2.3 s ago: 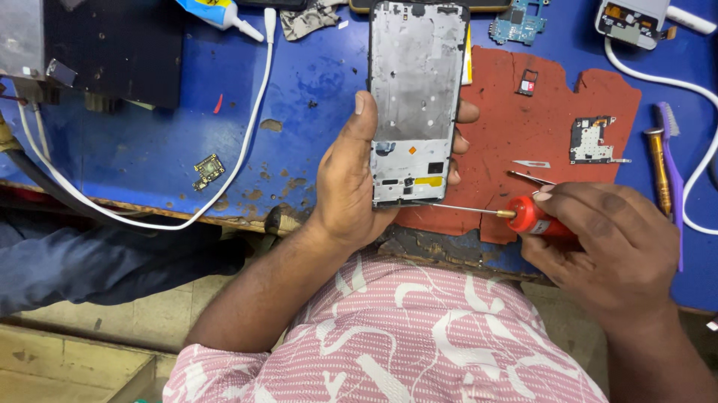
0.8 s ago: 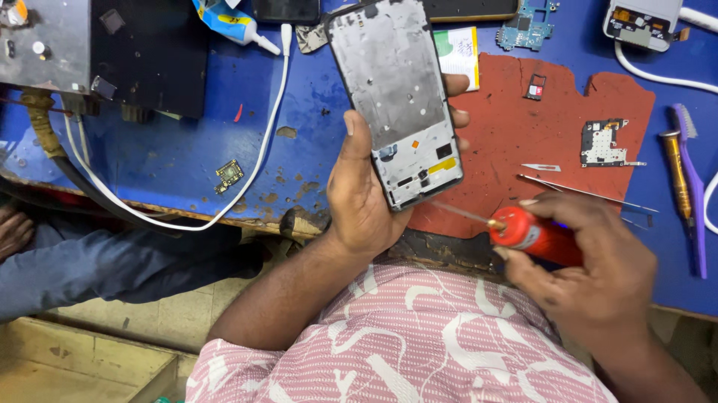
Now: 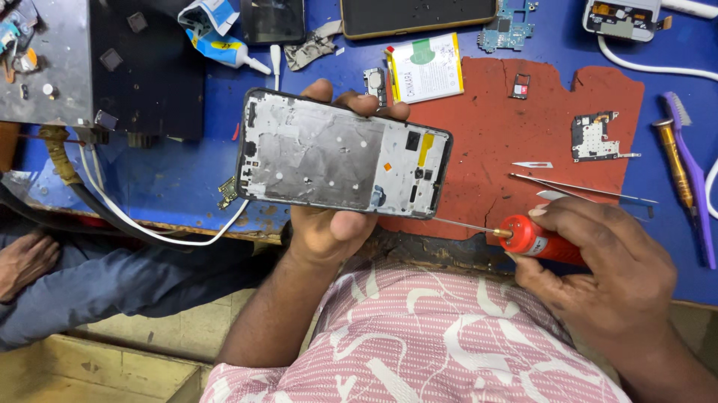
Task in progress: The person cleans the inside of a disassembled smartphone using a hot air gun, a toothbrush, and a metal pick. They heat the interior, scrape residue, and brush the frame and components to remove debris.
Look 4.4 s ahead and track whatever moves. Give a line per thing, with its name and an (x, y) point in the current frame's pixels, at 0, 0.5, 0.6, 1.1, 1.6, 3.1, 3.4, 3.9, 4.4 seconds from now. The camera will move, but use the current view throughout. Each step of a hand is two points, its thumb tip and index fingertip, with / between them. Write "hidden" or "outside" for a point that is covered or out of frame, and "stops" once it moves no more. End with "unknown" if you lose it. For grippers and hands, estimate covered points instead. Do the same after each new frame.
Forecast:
smartphone frame with grey metal interior: (343, 154) (356, 161) (360, 166) (385, 180) (378, 174) (373, 172) (371, 172) (373, 172) (404, 192)
red electric tool with thin metal rod: (543, 243) (535, 245) (532, 246) (516, 248) (541, 237) (544, 246) (547, 249) (547, 254) (534, 238)
left hand: (355, 220)/(325, 84) (364, 230)/(341, 93) (367, 234)/(345, 97) (384, 253)/(375, 116) (378, 245)/(371, 113) (374, 236)/(362, 109) (370, 233)/(357, 110) (375, 236)/(365, 107) (392, 262)/(412, 128)
right hand: (514, 256)/(546, 214) (504, 260)/(537, 219) (504, 259)/(534, 219) (495, 256)/(520, 220) (516, 249)/(547, 209) (519, 256)/(549, 220) (525, 256)/(553, 226) (525, 262)/(555, 229) (516, 249)/(550, 207)

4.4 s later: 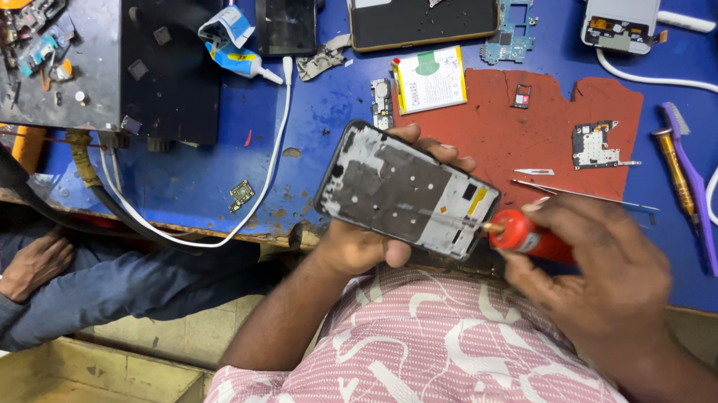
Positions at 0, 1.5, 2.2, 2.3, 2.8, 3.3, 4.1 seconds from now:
smartphone frame with grey metal interior: (407, 193) (395, 175) (436, 189) (432, 192) (417, 195) (426, 197) (449, 201)
red electric tool with thin metal rod: (534, 238) outside (713, 164) stops
metal tweezers: (583, 196) (583, 196) (566, 191) (574, 172) (617, 152) stops
curved scalpel blade: (561, 202) (561, 202) (561, 202) (561, 202) (561, 202) (590, 186) hidden
black and silver motherboard cover: (596, 144) (596, 144) (596, 144) (596, 150) (620, 114) stops
left hand: (394, 259)/(415, 132) (378, 220)/(417, 126) (443, 193)/(439, 119) (446, 181)/(439, 114) (380, 154)/(432, 115) (383, 161)/(430, 124) (440, 249)/(416, 148)
right hand: (518, 251)/(550, 209) (671, 169)/outside (579, 198)/(585, 177) (593, 188)/(598, 173) (598, 187)/(610, 174) (596, 204)/(609, 191) (585, 207)/(589, 191)

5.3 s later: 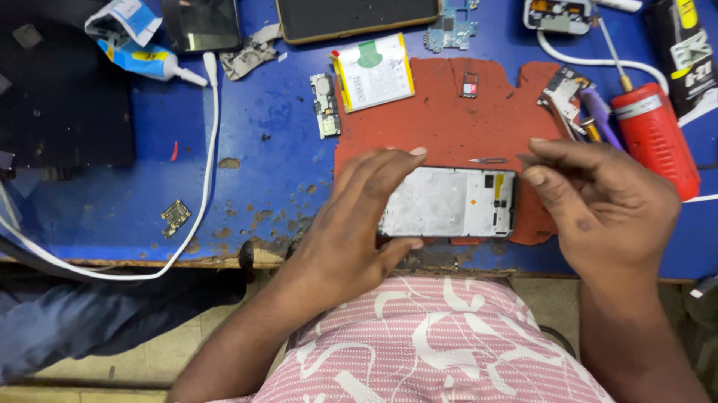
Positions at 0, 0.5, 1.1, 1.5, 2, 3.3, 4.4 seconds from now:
smartphone frame with grey metal interior: (447, 203) (444, 197) (434, 192) (435, 193) (435, 193) (434, 194) (442, 192)
curved scalpel blade: (527, 158) (379, 196) (341, 200) (340, 205) (343, 206) (345, 207) (358, 151)
left hand: (415, 247)/(415, 150) (386, 241)/(367, 153) (388, 238)/(359, 144) (388, 237)/(359, 144) (389, 236)/(359, 143) (365, 227)/(361, 143) (393, 239)/(366, 147)
right hand: (535, 171)/(543, 152) (421, 217)/(418, 200) (396, 215)/(400, 203) (395, 222)/(398, 208) (395, 222)/(398, 209) (399, 228)/(399, 216) (409, 178)/(410, 167)

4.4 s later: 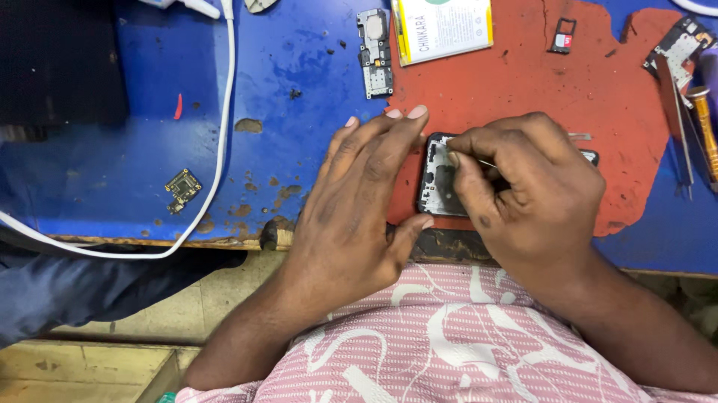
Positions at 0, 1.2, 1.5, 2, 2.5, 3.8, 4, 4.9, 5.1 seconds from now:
smartphone frame with grey metal interior: (505, 179) (505, 172) (502, 171) (501, 172) (500, 173) (499, 182) (509, 180) (516, 275) (501, 268)
purple toothbrush: (710, 73) (710, 73) (710, 73) (710, 73) (710, 73) (710, 73) (710, 73) outside outside
curved scalpel blade: (458, 153) (440, 164) (435, 167) (437, 172) (435, 176) (538, 153) (645, 114) (594, 175) (594, 175)
left hand: (427, 224)/(415, 114) (431, 219)/(417, 114) (428, 220)/(414, 121) (430, 220)/(416, 121) (431, 218)/(414, 114) (438, 230)/(445, 113) (458, 237)/(450, 114) (528, 254)/(588, 181) (534, 225)/(582, 159)
right hand: (459, 154)/(464, 141) (454, 170)/(458, 156) (451, 173)/(454, 160) (448, 177)/(453, 166) (448, 181)/(452, 169) (556, 154)/(560, 146) (663, 134)/(659, 113) outside outside

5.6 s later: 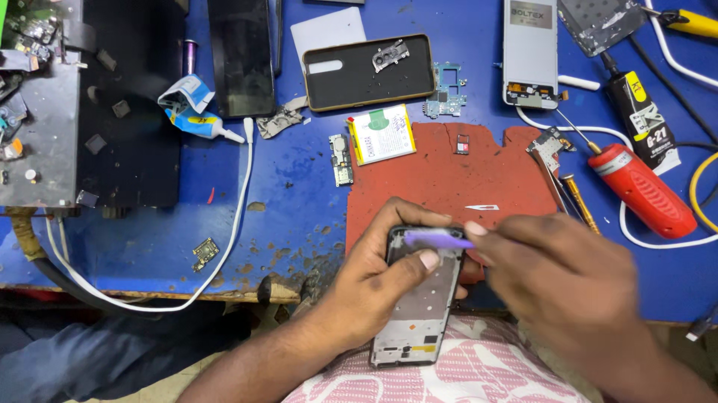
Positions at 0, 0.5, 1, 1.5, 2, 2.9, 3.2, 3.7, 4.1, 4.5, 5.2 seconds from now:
smartphone frame with grey metal interior: (417, 298) (425, 310) (425, 292) (412, 271) (389, 254) (345, 209) (350, 213) (372, 238) (387, 241) (379, 234) (383, 228)
purple toothbrush: (462, 242) (475, 258) (479, 239) (473, 219) (550, 200) (458, 265) (579, 203) (560, 209) (562, 203) stops
pointed scalpel blade: (482, 207) (482, 207) (482, 207) (482, 207) (482, 207) (482, 207) (482, 207) (482, 207) (453, 203) (421, 199) (393, 183)
left hand: (427, 252)/(438, 224) (446, 270)/(458, 244) (443, 252)/(454, 225) (434, 238)/(441, 211) (392, 209)/(397, 184) (339, 175)/(330, 149) (333, 172)/(327, 138) (373, 192)/(387, 161) (409, 200)/(393, 153) (381, 196)/(371, 154) (382, 185)/(380, 166)
right hand: (495, 260)/(494, 240) (495, 265)/(492, 239) (490, 259)/(487, 225) (479, 234)/(478, 209) (556, 211)/(564, 201) (472, 271)/(474, 259) (570, 221)/(577, 214) (493, 211)/(491, 203) (476, 212)/(483, 205) (435, 197)/(430, 185) (401, 184)/(404, 175)

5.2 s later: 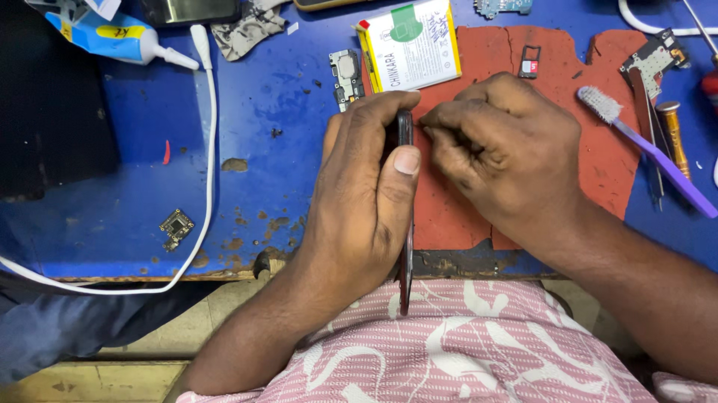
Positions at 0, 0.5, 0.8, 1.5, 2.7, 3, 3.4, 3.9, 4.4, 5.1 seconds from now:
pointed scalpel blade: (418, 124) (418, 124) (417, 126) (419, 135) (419, 144) (418, 140) (422, 151) (420, 170) (413, 190) (409, 234)
left hand: (409, 149)/(404, 108) (410, 150)/(404, 107) (410, 151)/(404, 108) (409, 151)/(407, 111) (409, 149)/(405, 105) (410, 150)/(407, 106) (411, 150)/(407, 106) (408, 151)/(405, 106) (400, 147)/(400, 107) (390, 152)/(393, 110)
right hand: (431, 130)/(438, 116) (431, 132)/(435, 115) (431, 131)/(435, 118) (435, 145)/(438, 130) (436, 161)/(437, 143) (433, 152)/(435, 136) (434, 164)/(439, 148) (433, 181)/(437, 166) (429, 201)/(432, 189) (424, 237)/(424, 224)

